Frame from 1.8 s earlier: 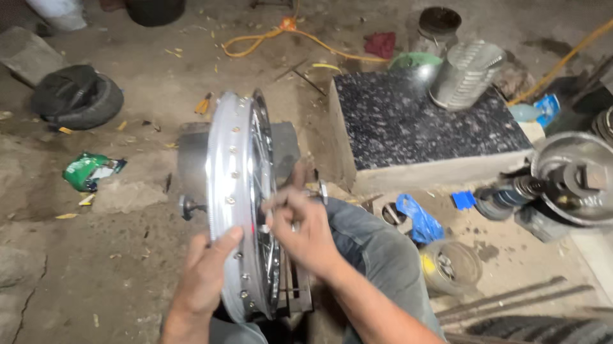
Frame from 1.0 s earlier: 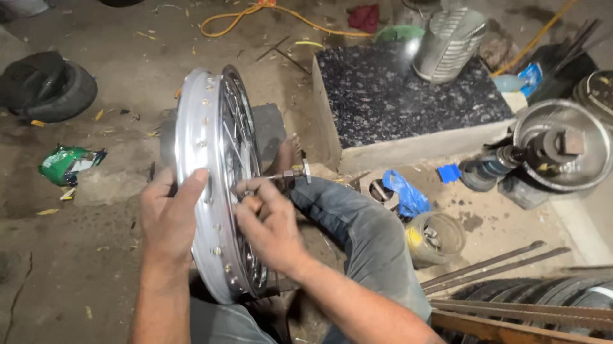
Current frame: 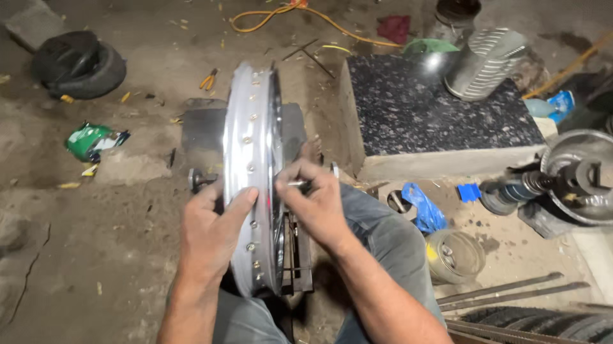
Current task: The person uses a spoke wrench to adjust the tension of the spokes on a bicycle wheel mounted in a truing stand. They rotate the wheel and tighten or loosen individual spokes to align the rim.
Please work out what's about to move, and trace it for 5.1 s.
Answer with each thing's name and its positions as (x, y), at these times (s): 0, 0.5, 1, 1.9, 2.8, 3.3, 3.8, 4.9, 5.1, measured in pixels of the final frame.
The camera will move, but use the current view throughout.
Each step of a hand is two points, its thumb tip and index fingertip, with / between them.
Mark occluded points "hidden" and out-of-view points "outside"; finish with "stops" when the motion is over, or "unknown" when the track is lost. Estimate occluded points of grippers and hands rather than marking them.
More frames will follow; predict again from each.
small metal spoke wrench: (297, 183) (299, 192) (301, 201) (300, 197) (297, 202) (291, 231) (290, 212) stops
left hand: (251, 191)/(253, 180) (254, 193)/(259, 188) (247, 181)/(237, 154) (239, 206)/(242, 200) (236, 210)/(244, 205) (241, 206)/(251, 200) (243, 197)/(238, 175) (238, 193)/(240, 185) (241, 193)/(222, 181)
right hand: (277, 181)/(277, 179) (281, 209)/(283, 206) (295, 196)/(295, 200) (284, 202)/(287, 201) (291, 196)/(292, 187) (277, 228)/(280, 224) (280, 204)/(279, 206) (267, 231)/(262, 232) (283, 208)/(284, 211)

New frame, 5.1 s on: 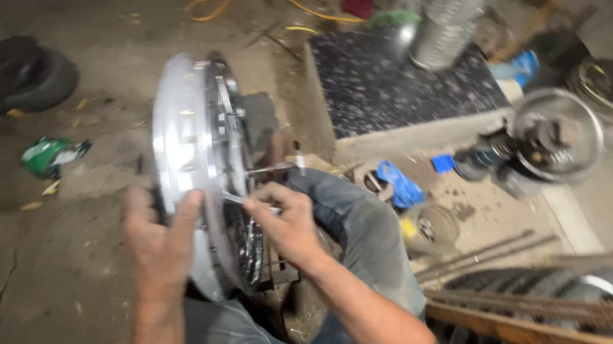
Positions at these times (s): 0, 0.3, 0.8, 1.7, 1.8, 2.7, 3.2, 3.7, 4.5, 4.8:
silver spoked wheel: (207, 176) (206, 177) (204, 175) (197, 163) (195, 160) (212, 180) (220, 174) (206, 172) (206, 165) (206, 166)
small metal spoke wrench: (251, 204) (262, 204) (274, 197) hidden hidden hidden (257, 137) (280, 168) (276, 161) (271, 166)
left hand: (193, 192)/(172, 182) (198, 194)/(206, 184) (198, 198)/(214, 172) (192, 175)/(196, 154) (193, 174)/(199, 150) (214, 194)/(219, 165) (227, 191)/(231, 163) (213, 193)/(208, 163) (212, 187)/(213, 161) (210, 191)/(225, 167)
right hand: (245, 202)/(248, 206) (237, 199)/(243, 205) (250, 192)/(260, 196) (229, 171)/(227, 158) (226, 174)/(223, 160) (276, 152)/(278, 144) (259, 148)/(257, 126) (264, 195)/(257, 179) (262, 163)/(264, 158) (256, 169)/(254, 166)

